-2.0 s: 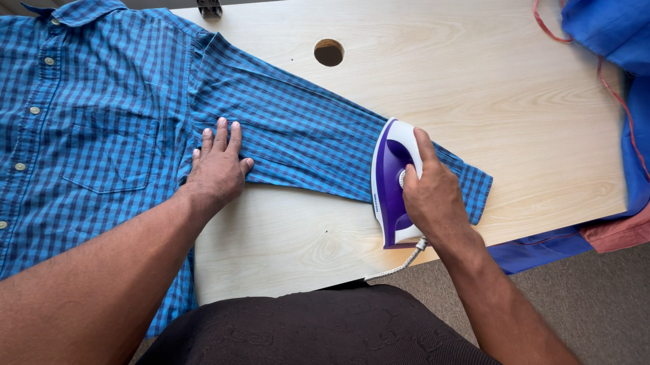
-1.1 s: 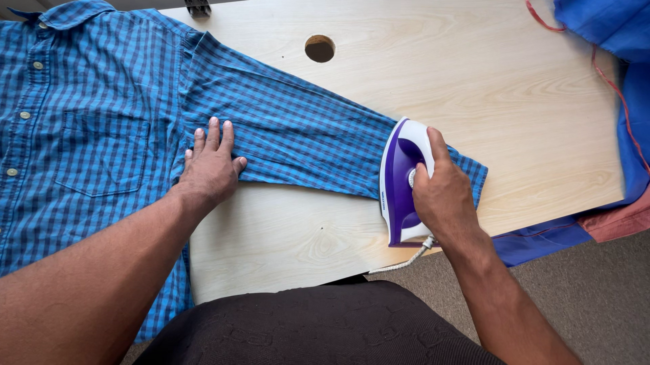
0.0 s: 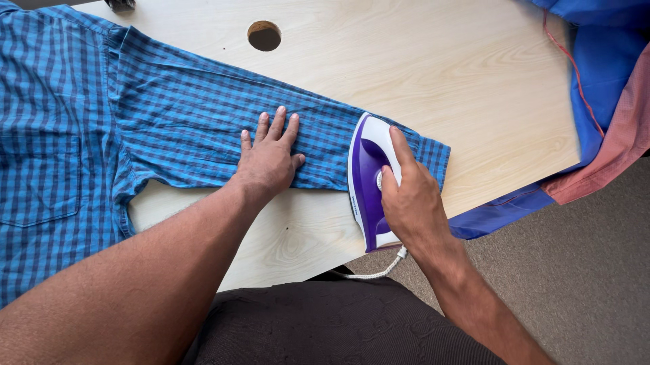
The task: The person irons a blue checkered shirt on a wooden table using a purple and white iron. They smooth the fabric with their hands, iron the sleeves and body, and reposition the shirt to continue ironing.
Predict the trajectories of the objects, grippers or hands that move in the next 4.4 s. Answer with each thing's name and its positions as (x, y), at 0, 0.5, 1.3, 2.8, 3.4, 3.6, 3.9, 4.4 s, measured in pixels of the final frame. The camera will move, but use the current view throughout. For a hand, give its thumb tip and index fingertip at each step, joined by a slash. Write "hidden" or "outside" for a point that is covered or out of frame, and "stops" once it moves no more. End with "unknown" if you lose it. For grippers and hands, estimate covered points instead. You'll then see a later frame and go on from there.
purple and white iron: (375, 182) (394, 180) (402, 190) (428, 193) (427, 194) (419, 183) (417, 207) (420, 198)
left hand: (302, 157)/(295, 117) (302, 159)/(309, 114) (340, 164)/(346, 125) (338, 164)/(345, 126) (334, 165)/(348, 126) (351, 166)/(357, 128) (356, 171)/(362, 132) (356, 172)/(362, 133)
right hand: (384, 168)/(398, 130) (404, 166)/(419, 129) (411, 178)/(431, 142) (446, 184)/(469, 151) (445, 185)/(467, 152) (437, 175)/(457, 140) (433, 199)/(454, 161) (437, 191)/(456, 156)

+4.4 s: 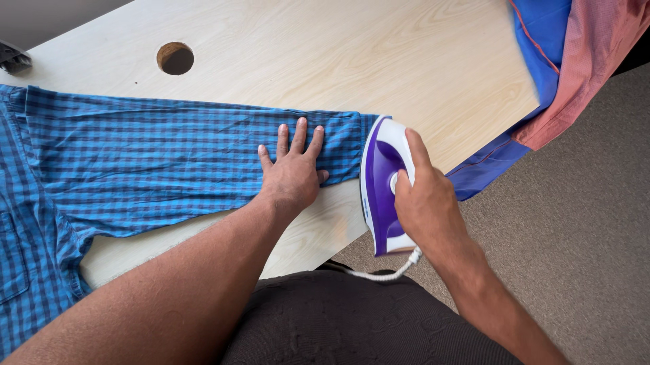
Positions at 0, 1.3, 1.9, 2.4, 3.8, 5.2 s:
purple and white iron: (388, 186) (387, 168) (382, 164) (351, 182) (241, 207) (155, 221)
right hand: (403, 176)/(415, 135) (402, 155)/(414, 113) (396, 149)/(410, 105) (357, 168)/(371, 124) (241, 193)/(229, 156) (145, 206)/(128, 161)

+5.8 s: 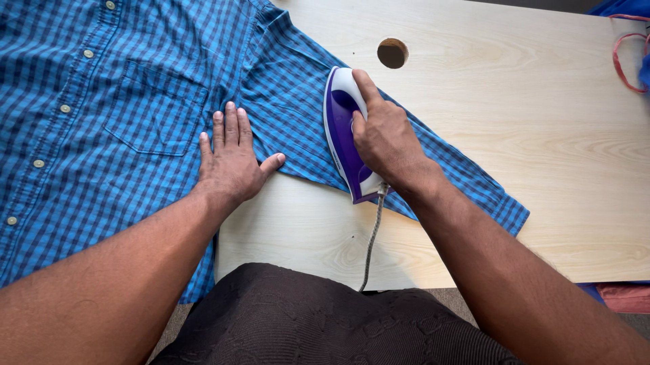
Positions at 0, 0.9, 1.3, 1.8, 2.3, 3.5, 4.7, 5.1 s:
purple and white iron: (352, 134) (322, 115) (309, 132) (286, 89) (301, 137) (307, 74) (307, 108) (314, 115)
right hand: (358, 114)/(363, 72) (327, 94)/(326, 50) (312, 113)/(312, 67) (288, 62)/(283, 16) (306, 116)/(306, 72) (308, 44)/outside (308, 83)/(310, 39) (316, 93)/(319, 48)

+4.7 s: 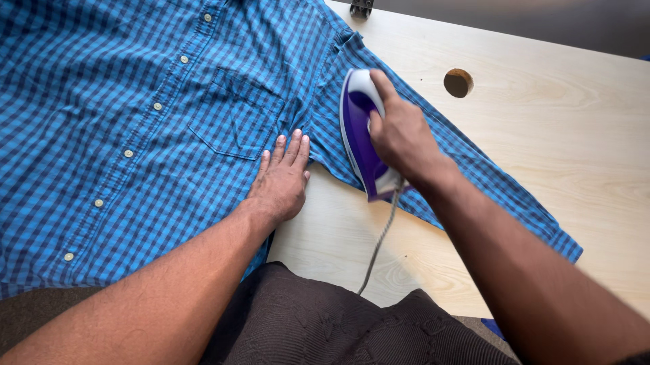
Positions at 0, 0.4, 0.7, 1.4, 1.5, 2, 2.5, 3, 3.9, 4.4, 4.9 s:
purple and white iron: (369, 134) (375, 141) (366, 105) (403, 152) (403, 151) (439, 163) (476, 192) (510, 226) (558, 214) outside outside
right hand: (374, 111)/(378, 71) (380, 120)/(385, 80) (371, 82)/(375, 40) (416, 134)/(427, 93) (414, 132)/(425, 92) (452, 147)/(466, 106) (495, 179)/(513, 142) (533, 220)/(553, 186) (563, 237)/(575, 221) (642, 277)/outside outside

